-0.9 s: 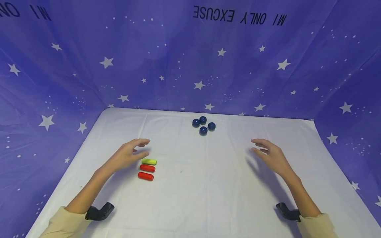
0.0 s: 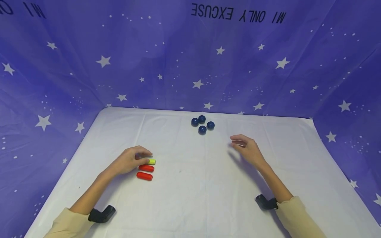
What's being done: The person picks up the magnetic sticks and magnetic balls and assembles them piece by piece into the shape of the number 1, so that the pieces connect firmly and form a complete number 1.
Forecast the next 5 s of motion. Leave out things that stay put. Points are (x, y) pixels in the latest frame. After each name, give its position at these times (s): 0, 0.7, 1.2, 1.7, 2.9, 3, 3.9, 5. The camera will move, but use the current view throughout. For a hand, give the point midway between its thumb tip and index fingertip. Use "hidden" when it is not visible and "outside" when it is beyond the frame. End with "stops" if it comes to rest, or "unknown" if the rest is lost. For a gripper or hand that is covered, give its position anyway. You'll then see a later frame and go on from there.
yellow-green magnetic stick: (150, 161) (148, 161) (148, 161) (149, 161) (170, 148) (172, 147) (186, 143) (192, 140)
left hand: (148, 159) (148, 161) (147, 161) (147, 161) (170, 149) (173, 148) (186, 143) (192, 140)
right hand: (230, 141) (208, 133) (204, 129) (202, 128) (205, 131) (205, 131) (206, 133) (205, 134)

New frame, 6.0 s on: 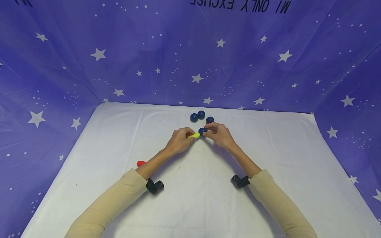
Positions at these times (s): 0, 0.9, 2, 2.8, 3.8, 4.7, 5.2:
yellow-green magnetic stick: (194, 136) (196, 135) (207, 135) (222, 133) stops
dark blue magnetic ball: (202, 132) (203, 130) (211, 125) (224, 123) stops
left hand: (194, 136) (196, 136) (196, 131) (190, 124) (191, 117) stops
right hand: (203, 131) (203, 130) (211, 125) (225, 122) stops

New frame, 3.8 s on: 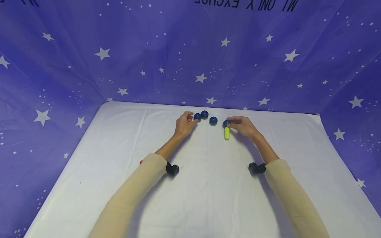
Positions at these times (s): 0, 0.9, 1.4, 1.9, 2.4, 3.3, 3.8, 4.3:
dark blue magnetic ball: (197, 117) (198, 117) (197, 116) (205, 123) (219, 137) (230, 144) stops
left hand: (195, 117) (197, 115) (197, 115) (205, 123) (219, 137) (230, 144) stops

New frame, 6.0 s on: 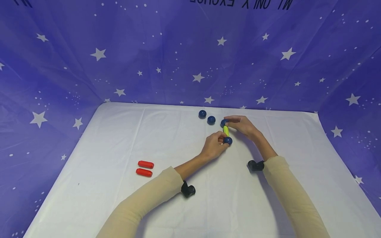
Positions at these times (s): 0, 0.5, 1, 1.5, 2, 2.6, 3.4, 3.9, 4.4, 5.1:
red magnetic stick: (146, 164) (146, 164) (146, 164) (146, 164) (146, 164) (146, 164) (146, 164) (147, 164) (162, 154) (192, 148)
left hand: (227, 141) (227, 141) (227, 141) (227, 141) (227, 141) (198, 136) (147, 161) (147, 165) (161, 156) (191, 148)
right hand: (225, 122) (229, 122) (230, 132) (229, 139) stops

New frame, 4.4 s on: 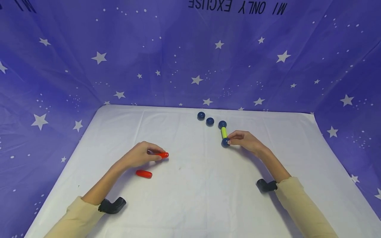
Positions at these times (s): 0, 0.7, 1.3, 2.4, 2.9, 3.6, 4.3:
red magnetic stick: (162, 155) (191, 149) (215, 154) (228, 153) stops
left hand: (161, 157) (190, 149) (215, 154) (227, 154) stops

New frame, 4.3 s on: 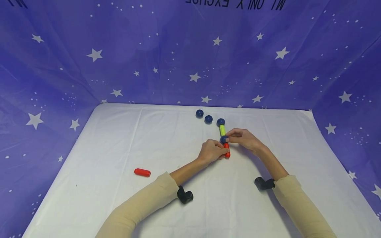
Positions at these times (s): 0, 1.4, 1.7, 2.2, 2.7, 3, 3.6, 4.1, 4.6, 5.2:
dark blue magnetic ball: (208, 119) (208, 119) (208, 119) (208, 119) (208, 119) (209, 119) (211, 121) (215, 134) (218, 147) (224, 160)
left hand: (227, 152) (225, 151) (218, 140) (207, 122) (208, 118) (209, 117) (211, 121) (215, 133) (219, 147) (224, 162)

